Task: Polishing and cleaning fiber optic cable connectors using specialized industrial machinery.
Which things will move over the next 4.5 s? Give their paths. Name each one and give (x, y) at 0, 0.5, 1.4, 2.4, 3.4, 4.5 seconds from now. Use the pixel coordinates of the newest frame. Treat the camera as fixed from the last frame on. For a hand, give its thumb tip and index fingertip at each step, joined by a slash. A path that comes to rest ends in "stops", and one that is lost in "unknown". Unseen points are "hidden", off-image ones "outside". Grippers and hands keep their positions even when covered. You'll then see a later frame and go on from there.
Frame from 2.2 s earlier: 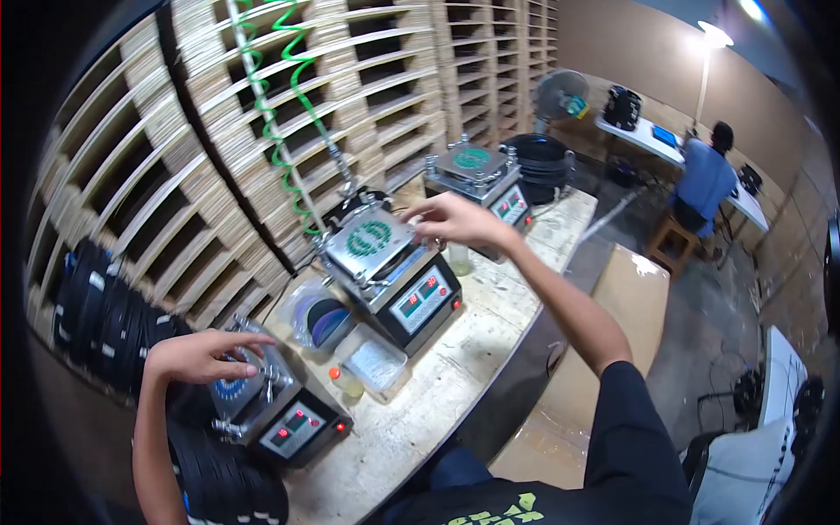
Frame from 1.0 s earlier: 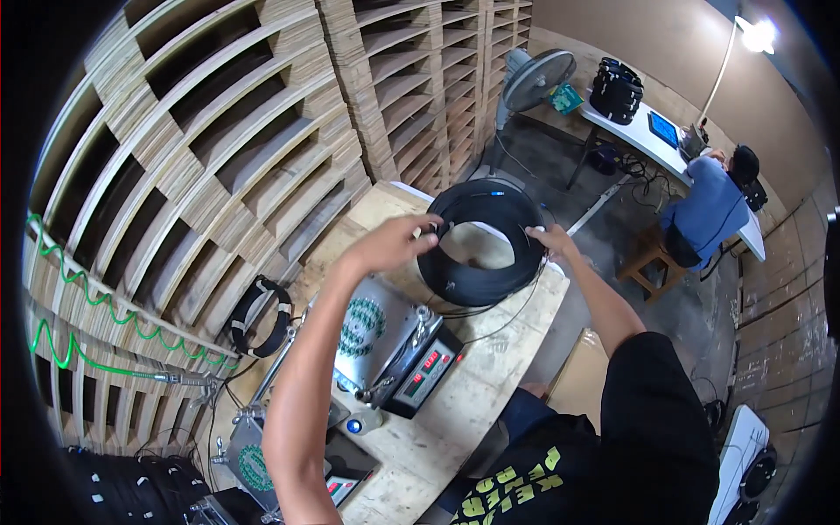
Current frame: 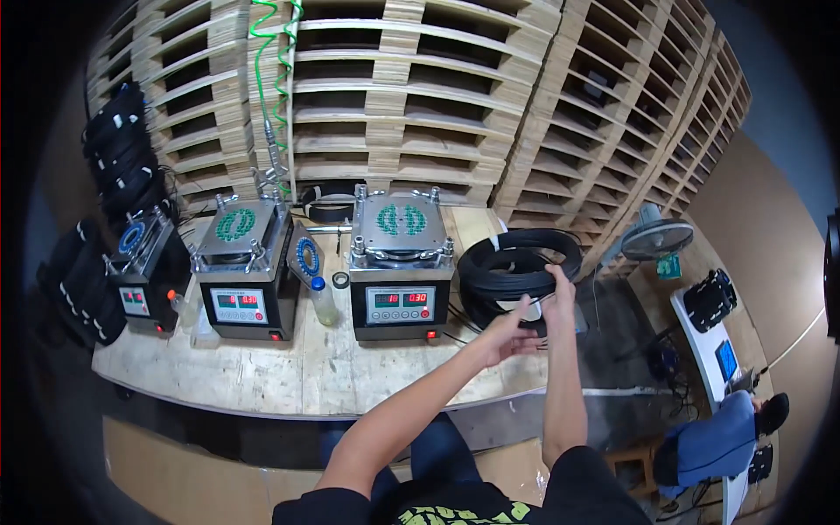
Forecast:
black fiber optic cable coil with blue connectors: (520, 261) (518, 244) (483, 201) (397, 309) (391, 274) (395, 279)
left hand: (528, 300)/(530, 321) (511, 261)/(516, 268) (404, 245)/(382, 216) (363, 284)/(318, 237) (359, 208)/(342, 176) (405, 177)/(396, 171)
right hand: (550, 265)/(552, 262) (546, 257)/(550, 254) (607, 220)/(599, 222) (458, 282)/(464, 260) (460, 248)/(482, 231) (426, 185)/(418, 173)

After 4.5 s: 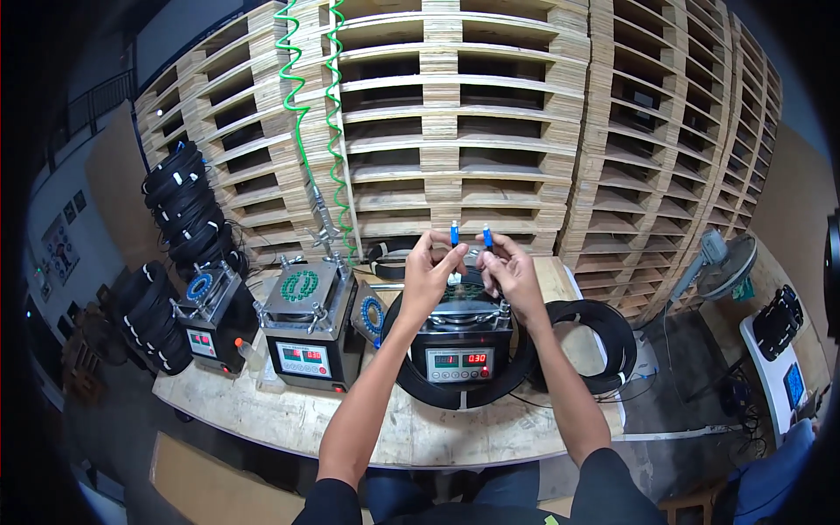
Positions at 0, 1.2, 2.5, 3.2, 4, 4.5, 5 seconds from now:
left hand: (465, 247)/(457, 239) (465, 264)/(465, 258) (476, 265)/(468, 262) (308, 295)/(312, 297) (245, 347)/(246, 348) (475, 261)/(465, 223) (440, 214)/(449, 208)
right hand: (486, 253)/(478, 241) (467, 275)/(459, 274) (471, 291)/(466, 294) (495, 276)/(488, 275) (492, 270)/(488, 267) (486, 232)/(477, 230) (485, 205)/(482, 198)

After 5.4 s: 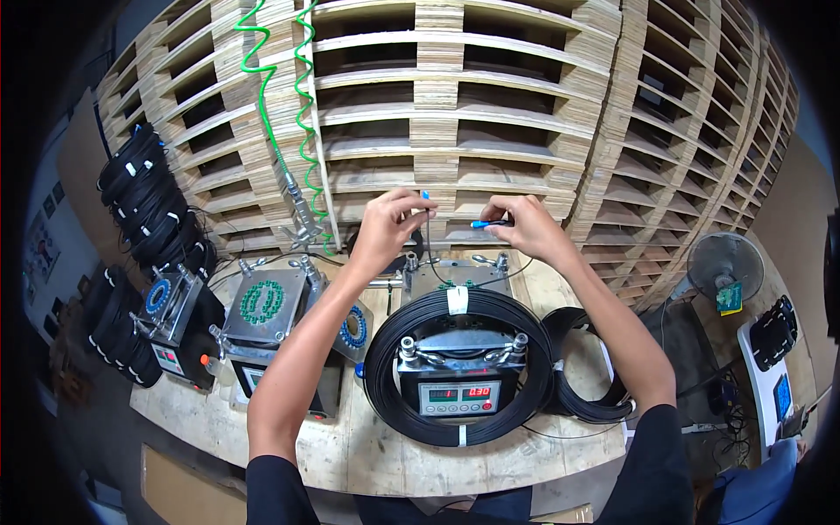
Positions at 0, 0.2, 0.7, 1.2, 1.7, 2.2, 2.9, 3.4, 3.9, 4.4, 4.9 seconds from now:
left hand: (427, 218)/(432, 206) (436, 241)/(439, 231) (449, 265)/(444, 268) (439, 264)/(435, 269) (456, 269)/(450, 267) (454, 280)/(452, 271) (439, 280)/(451, 267) (429, 271)/(456, 266) (432, 274)/(468, 265) stops
right hand: (488, 229)/(486, 217) (487, 255)/(480, 247) (483, 274)/(473, 273) (468, 277)/(460, 272) (484, 284)/(474, 276) (485, 285)/(475, 271) (509, 213)/(491, 229) (486, 245)/(492, 245) (511, 247)/(503, 247) (498, 245)/(495, 247) (514, 250)/(505, 248)

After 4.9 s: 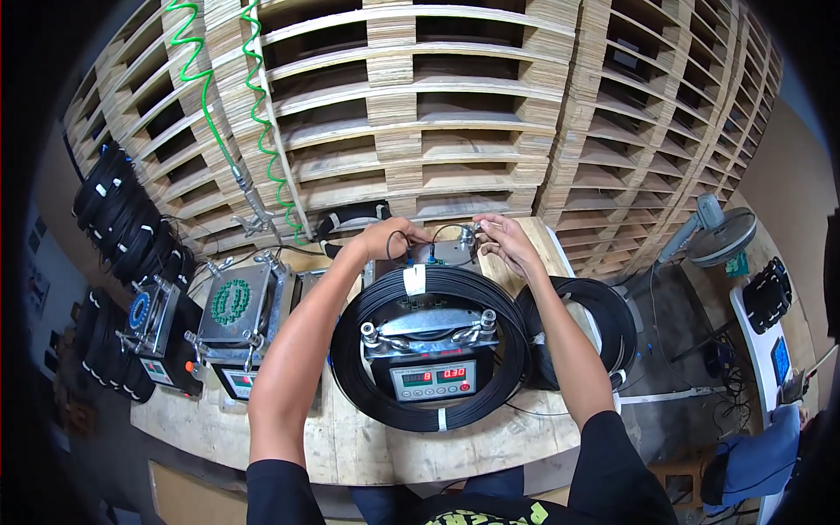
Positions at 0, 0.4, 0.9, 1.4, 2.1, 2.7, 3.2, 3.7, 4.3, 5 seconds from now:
left hand: (401, 251)/(434, 238) (397, 248)/(428, 243) (407, 224)/(419, 216) (403, 225)/(403, 217) (365, 222)/(375, 230) (341, 220)/(359, 226) (362, 220)/(374, 231) (358, 231)/(348, 219) (401, 354)/(386, 350) (363, 355)/(355, 346)
right hand: (484, 222)/(474, 221) (473, 214)/(467, 215) (474, 225)/(485, 206) (464, 248)/(492, 207) (464, 245)/(489, 211) (462, 244)/(484, 211) (464, 243)/(489, 208) (456, 242)/(481, 204) (460, 237)/(482, 203) (462, 238)/(483, 207)

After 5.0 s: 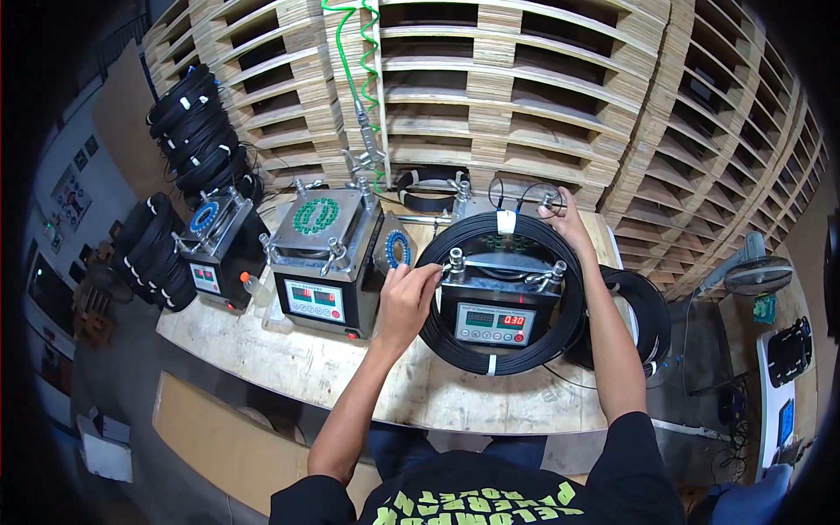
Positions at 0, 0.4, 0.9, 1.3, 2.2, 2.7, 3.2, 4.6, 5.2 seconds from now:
left hand: (440, 280)/(435, 270) (439, 276)/(433, 273) (455, 274)/(443, 242) (455, 272)/(440, 237) (452, 272)/(435, 238) (453, 273)/(436, 241) (456, 271)/(439, 236) (408, 267)/(418, 250) (415, 278)/(413, 262)
right hand: (538, 209)/(558, 187) (537, 209)/(557, 187) (585, 214)/(589, 204) (517, 302)/(531, 289) (568, 298)/(571, 294) (567, 298)/(574, 290) (516, 340)/(517, 302) (585, 275)/(577, 265) (583, 266)/(573, 256)

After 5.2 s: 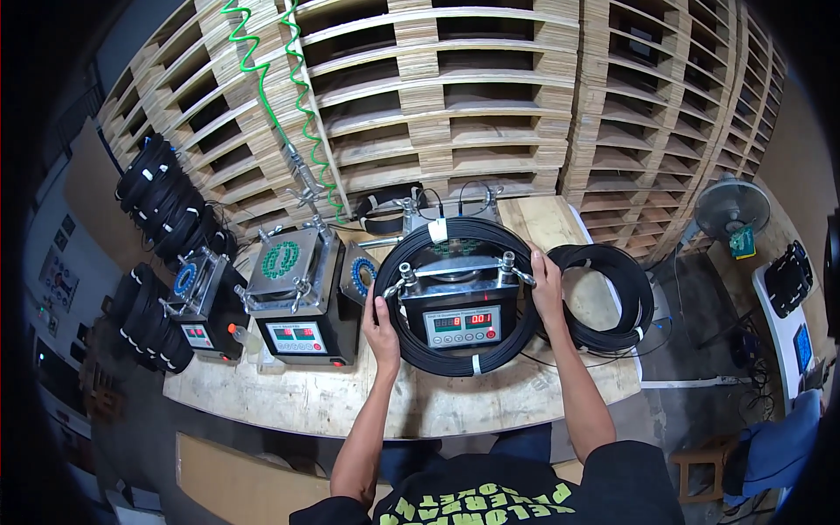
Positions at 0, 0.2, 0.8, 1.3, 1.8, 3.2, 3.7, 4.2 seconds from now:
left hand: (377, 300)/(374, 285) (374, 291)/(373, 276) (373, 289)/(369, 281) (394, 298)/(382, 295) (373, 203)/(382, 213) (410, 192)/(393, 190) (413, 193)/(397, 191) (397, 204)/(391, 203)
right hand: (536, 252)/(526, 245) (536, 255)/(527, 247) (541, 267)/(548, 253) (521, 278)/(534, 278) (517, 194)/(518, 199) (500, 182)/(502, 180) (504, 181)/(505, 179) (489, 191)/(493, 205)

